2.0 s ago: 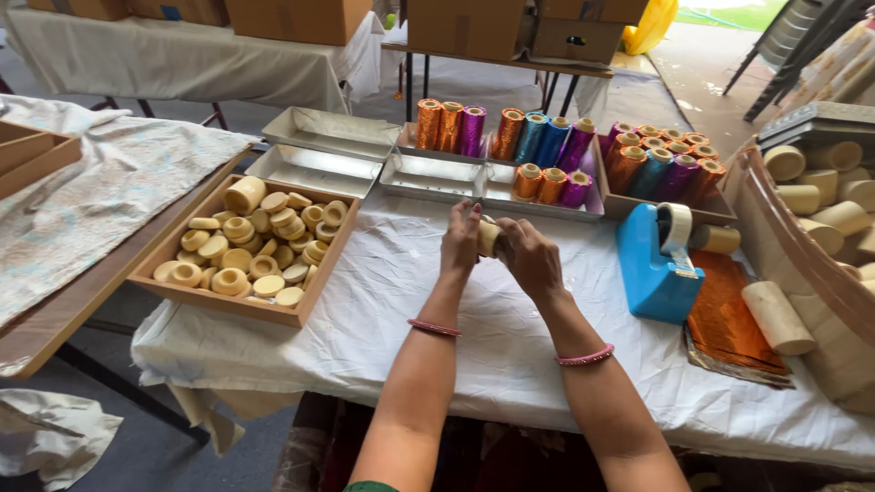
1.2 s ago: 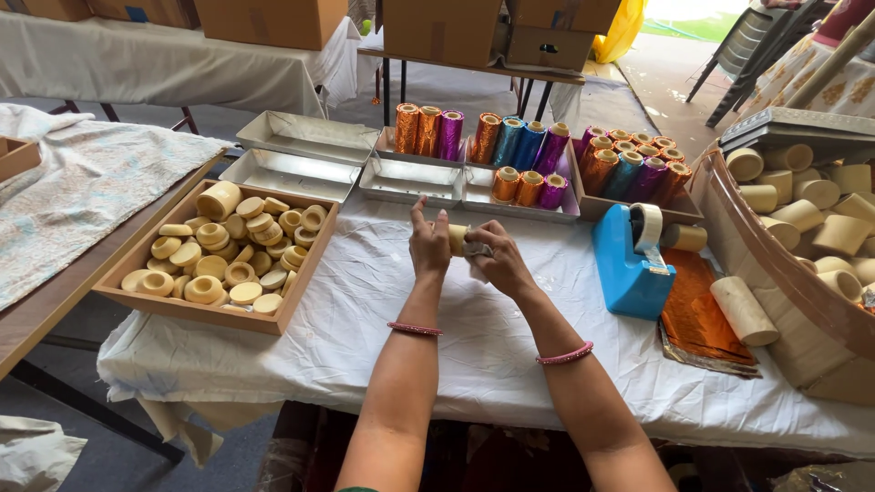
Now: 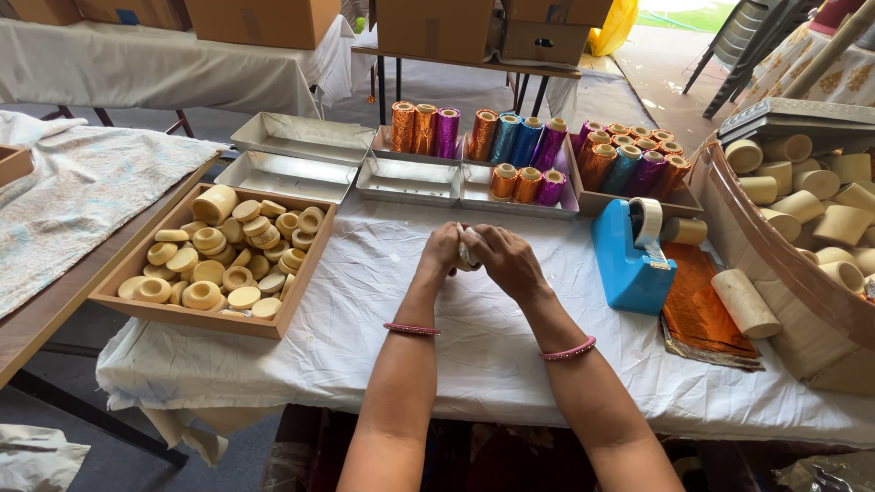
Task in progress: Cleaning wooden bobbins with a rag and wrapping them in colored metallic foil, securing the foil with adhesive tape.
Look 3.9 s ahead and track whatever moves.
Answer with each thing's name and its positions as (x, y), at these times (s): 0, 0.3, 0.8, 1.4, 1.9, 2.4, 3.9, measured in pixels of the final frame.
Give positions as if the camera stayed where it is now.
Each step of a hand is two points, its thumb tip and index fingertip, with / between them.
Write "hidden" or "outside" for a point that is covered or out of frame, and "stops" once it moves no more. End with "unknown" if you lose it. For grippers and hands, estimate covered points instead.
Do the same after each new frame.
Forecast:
plain wooden bobbin: (469, 242) (472, 242) (473, 235) (464, 223) (476, 235) hidden (480, 241)
small white rag: (466, 249) (481, 257) (497, 241) (495, 228) (498, 228) (493, 233) (499, 279)
left hand: (454, 224)/(463, 221) (461, 210)/(448, 188) (496, 246)/(459, 193) (483, 227)/(451, 201) (493, 249)/(474, 203) (496, 247)/(461, 192) (479, 242)/(491, 220)
right hand: (475, 243)/(467, 232) (477, 246)/(471, 238) (492, 237)/(489, 221) (486, 226)/(496, 209) (489, 224)/(488, 210) (482, 226)/(487, 220) (505, 224)/(487, 212)

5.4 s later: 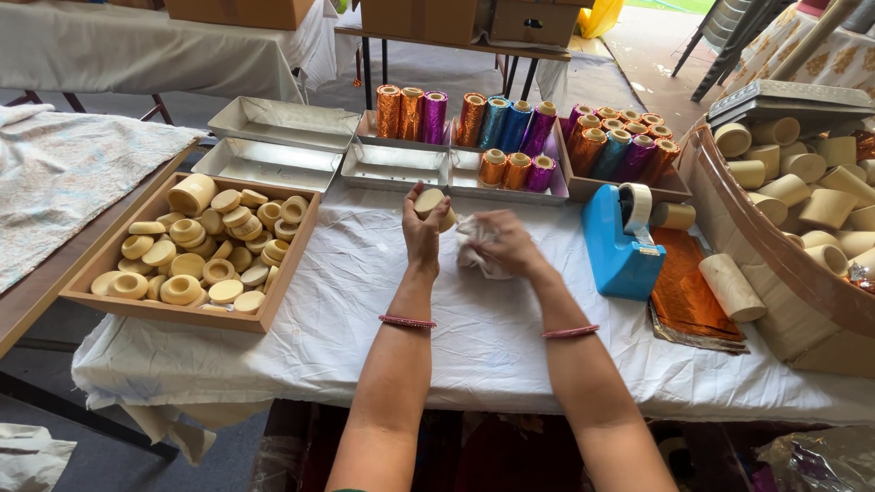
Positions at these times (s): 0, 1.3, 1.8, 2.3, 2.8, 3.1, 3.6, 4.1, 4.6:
plain wooden bobbin: (435, 209) (454, 221) hidden hidden hidden hidden hidden hidden hidden
small white rag: (481, 249) (475, 248) (456, 218) (466, 237) (474, 254) (461, 250) (473, 250) (475, 255) (459, 230)
left hand: (447, 199)/(422, 183) (437, 198)/(437, 206) (437, 201)/(440, 210) (435, 202)/(438, 209) (463, 210)/(457, 215) (446, 206)/(453, 216) (456, 204)/(455, 209) (461, 210)/(453, 212) (443, 209)/(458, 227)
right hand: (466, 241)/(472, 218) (465, 222)/(460, 222) (456, 225)/(453, 200) (449, 224)/(449, 206) (480, 203)/(465, 216) (461, 211)/(465, 215) (475, 204)/(467, 218) (476, 204)/(461, 219) (441, 230)/(463, 207)

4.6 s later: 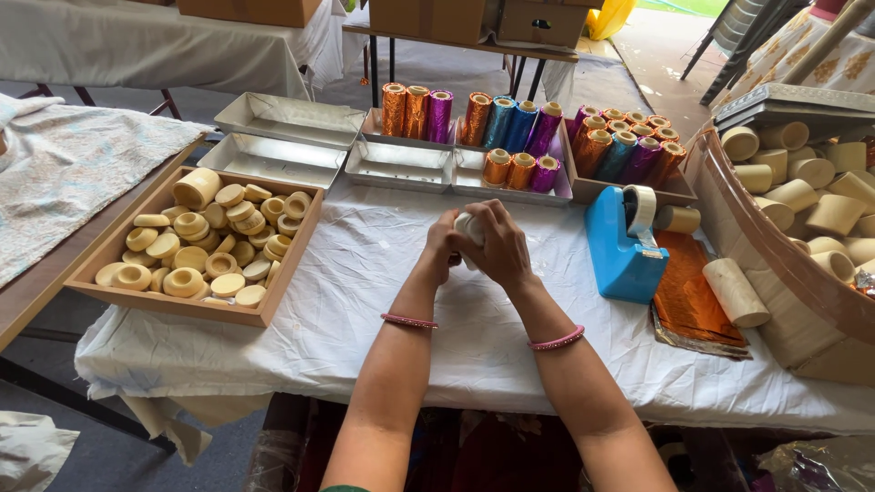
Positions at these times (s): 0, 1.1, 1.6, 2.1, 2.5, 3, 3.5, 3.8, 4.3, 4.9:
plain wooden bobbin: hidden hidden hidden hidden (471, 243) (468, 233) (464, 223) (478, 209) (463, 209) (461, 208)
small white rag: (469, 231) (485, 254) (470, 232) (486, 244) (478, 219) (454, 216) (476, 249) (497, 220) (492, 217) (487, 213)
left hand: (453, 209)/(467, 228) (478, 209)/(470, 210) (459, 207)/(479, 217) (478, 205)/(470, 207) (462, 207)/(476, 225) (430, 202)/(446, 212) (449, 195)/(447, 207) (490, 221)/(466, 201) (462, 214)/(460, 193) (478, 223)/(479, 204)
right hand: (451, 231)/(473, 208) (489, 201)/(473, 212) (450, 242)/(473, 211) (498, 203)/(486, 210) (484, 206)/(484, 205) (456, 228)/(444, 215) (476, 220)/(466, 216) (508, 204)/(499, 200) (460, 220)/(470, 220) (494, 199)/(486, 197)

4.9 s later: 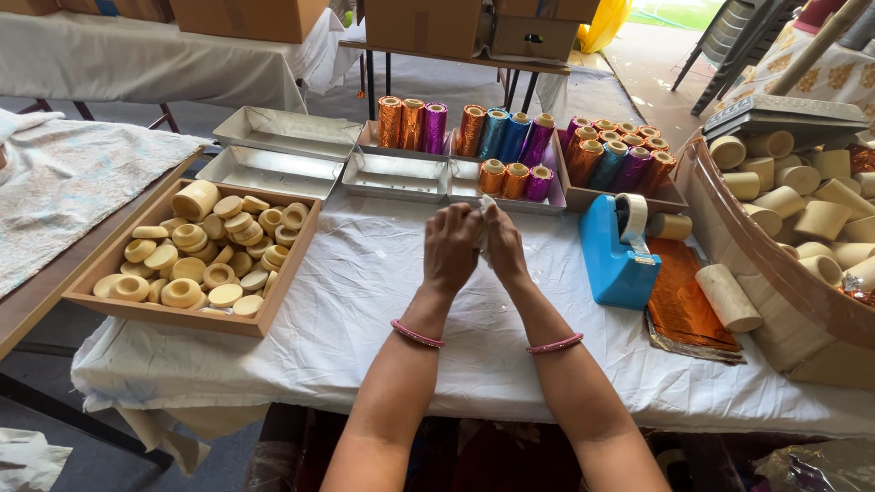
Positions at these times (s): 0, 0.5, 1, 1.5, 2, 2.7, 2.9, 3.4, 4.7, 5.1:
plain wooden bobbin: (460, 217) (458, 216) (480, 231) (476, 229) (471, 228) (472, 233) (476, 230) (463, 227) (493, 240) (457, 227)
small white rag: (485, 221) (463, 230) (488, 220) (461, 228) (480, 237) (478, 234) (482, 257) (469, 249) (504, 253) (476, 249)
left hand: (477, 231)/(478, 213) (468, 232)/(449, 201) (489, 244)/(475, 210) (460, 233)/(452, 213) (469, 234)/(462, 186) (465, 232)/(463, 186) (473, 229)/(461, 189) (461, 232)/(454, 206) (501, 254)/(486, 228) (464, 230)/(449, 214)
right hand: (492, 207)/(484, 206) (462, 235)/(463, 217) (492, 214)/(481, 212) (468, 237)/(461, 220) (478, 231)/(475, 216) (480, 236)/(476, 214) (484, 234)/(474, 239) (474, 247)/(466, 240) (518, 213)/(498, 206) (489, 222)/(474, 210)

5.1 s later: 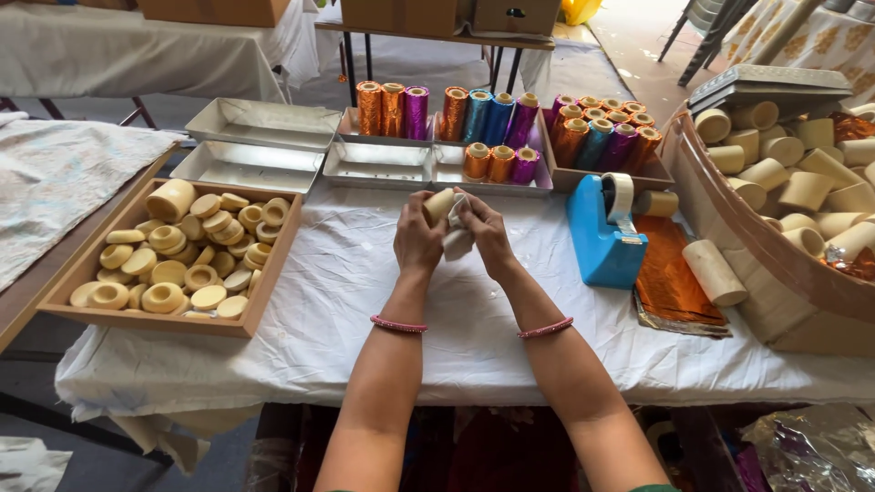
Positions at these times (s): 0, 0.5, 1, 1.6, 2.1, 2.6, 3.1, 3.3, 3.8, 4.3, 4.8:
plain wooden bobbin: (437, 208) (474, 226) (461, 223) (474, 220) (486, 217) (486, 215) (487, 212) (480, 213) (465, 216) (477, 218) (465, 215)
small white rag: (458, 230) (489, 224) (473, 229) (460, 196) (477, 260) (448, 217) (486, 255) (477, 214) (475, 252) (485, 221) (446, 218)
left hand: (445, 211)/(430, 196) (479, 212)/(471, 209) (453, 197)/(458, 216) (431, 203)/(454, 231) (492, 224)/(481, 202) (422, 198)/(455, 209) (491, 225)/(479, 195) (461, 205)/(471, 211) (472, 212)/(457, 199) (479, 227)/(472, 201) (456, 220)/(434, 189)
right hand: (469, 202)/(454, 190) (504, 190)/(475, 193) (482, 193)/(462, 186) (441, 224)/(434, 210) (494, 194)/(479, 208) (434, 232)/(442, 199) (499, 190)/(481, 197) (479, 196)/(482, 195) (484, 195)/(474, 207) (497, 189)/(479, 199) (443, 219)/(444, 201)

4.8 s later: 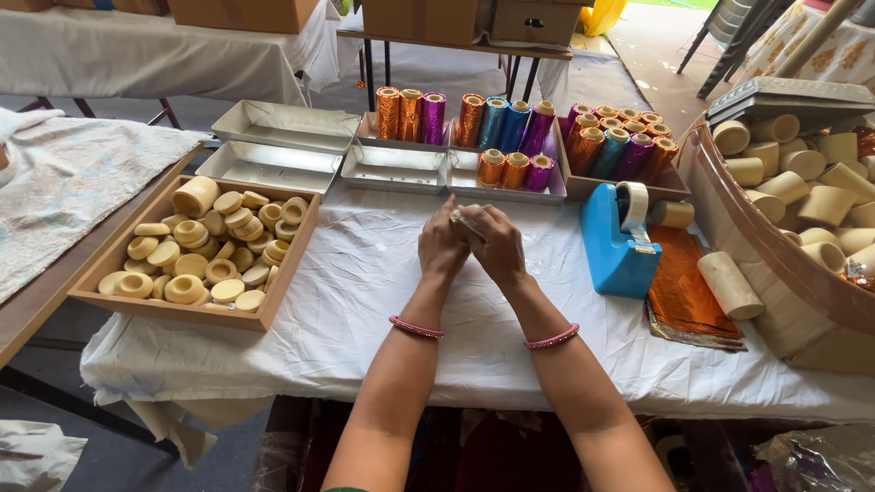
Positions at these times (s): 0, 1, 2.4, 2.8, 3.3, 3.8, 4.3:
plain wooden bobbin: (481, 220) (459, 213) hidden (460, 218) (461, 221) (471, 225) (462, 222)
small white rag: (463, 223) (488, 227) (446, 224) (477, 235) (479, 232) (486, 234) (473, 227)
left hand: (472, 225)/(451, 195) (477, 209)/(439, 197) (428, 201)/(453, 207) (472, 211)/(463, 202) (459, 232)/(458, 201) (466, 232)/(471, 207) (461, 229)/(454, 200)
right hand: (460, 224)/(461, 206) (495, 203)/(485, 201) (439, 236)/(440, 210) (488, 201)/(476, 204) (475, 210)/(469, 217) (475, 225)/(474, 207) (472, 215)/(466, 205)

